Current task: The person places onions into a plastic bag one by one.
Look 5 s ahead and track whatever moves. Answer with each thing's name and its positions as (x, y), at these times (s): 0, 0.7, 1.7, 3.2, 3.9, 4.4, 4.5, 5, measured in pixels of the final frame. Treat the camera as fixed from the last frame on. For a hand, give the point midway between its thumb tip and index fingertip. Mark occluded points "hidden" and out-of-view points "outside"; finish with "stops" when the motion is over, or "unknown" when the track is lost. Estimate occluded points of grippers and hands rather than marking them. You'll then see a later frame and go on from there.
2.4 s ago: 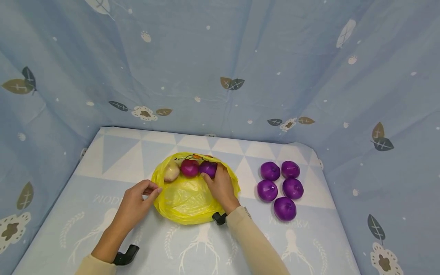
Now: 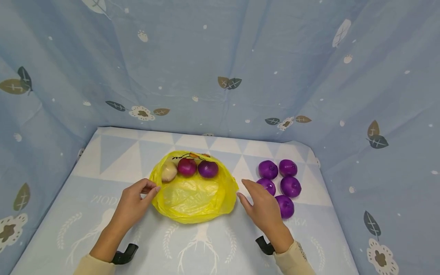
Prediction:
purple onion: (285, 206) (285, 206) (285, 206) (282, 206) (268, 200) (240, 198) (232, 197) (202, 197)
right hand: (238, 189) (275, 203) (283, 210) (283, 210) (269, 205) (241, 201) (234, 201) (204, 199)

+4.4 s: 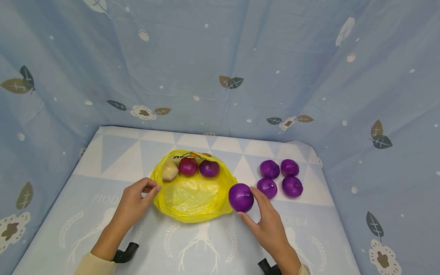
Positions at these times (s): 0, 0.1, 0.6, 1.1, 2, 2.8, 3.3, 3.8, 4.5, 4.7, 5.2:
purple onion: (241, 198) (233, 197) (203, 197) (186, 189) (172, 191) stops
right hand: (242, 201) (235, 201) (205, 199) (187, 190) (171, 191) (168, 192) (169, 193) (187, 192) (225, 193) (238, 191) (261, 186)

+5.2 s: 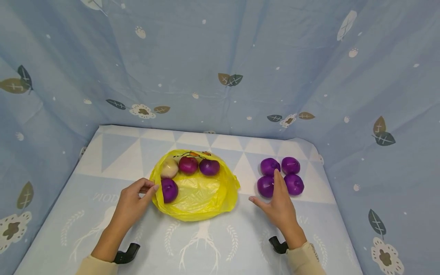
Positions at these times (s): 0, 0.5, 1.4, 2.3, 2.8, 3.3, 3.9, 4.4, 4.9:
purple onion with white spot: (265, 186) (265, 186) (268, 187) (268, 188) (259, 184) (233, 187) (200, 184) (191, 183) (188, 183)
right hand: (261, 185) (269, 186) (269, 189) (268, 190) (259, 187) (233, 190) (201, 185) (191, 184) (188, 183)

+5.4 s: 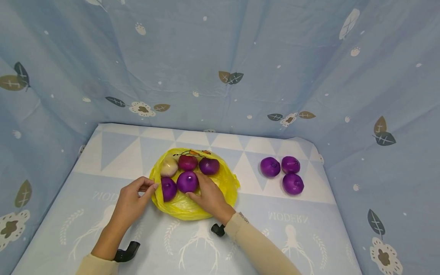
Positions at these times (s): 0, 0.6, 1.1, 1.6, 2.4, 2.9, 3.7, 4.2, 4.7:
purple onion: (293, 183) (293, 183) (293, 183) (293, 183) (293, 183) (293, 183) (293, 184) (291, 187) (278, 189)
right hand: (187, 183) (191, 182) (207, 189) (248, 179) (287, 181) (294, 185) (294, 188) (292, 190) (278, 192)

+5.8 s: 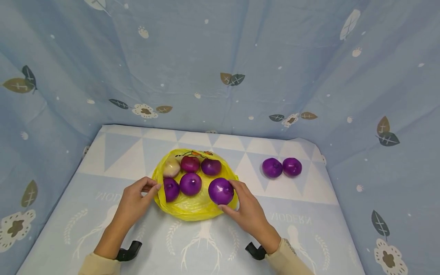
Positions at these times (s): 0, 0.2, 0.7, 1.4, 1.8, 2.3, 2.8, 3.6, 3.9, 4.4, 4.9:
purple onion: (221, 192) (217, 190) (214, 188) stops
right hand: (222, 194) (218, 192) (215, 190) (213, 188) (213, 187) (226, 184) (265, 165) (292, 167) (291, 167) (292, 167) (296, 166)

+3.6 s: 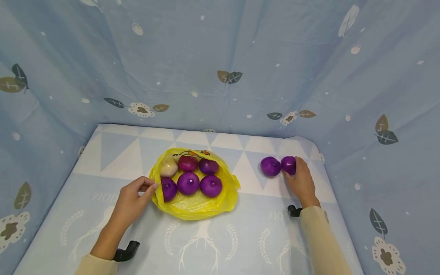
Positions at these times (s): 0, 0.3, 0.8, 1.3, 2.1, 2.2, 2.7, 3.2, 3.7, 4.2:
glossy purple onion: (289, 165) (289, 165) (290, 165) (294, 164) (265, 165) (258, 166) (210, 185) (185, 199) (178, 206) (178, 207)
right hand: (290, 165) (289, 165) (291, 166) (294, 165) (264, 168) (257, 170) (208, 187) (184, 201) (177, 209) (176, 210)

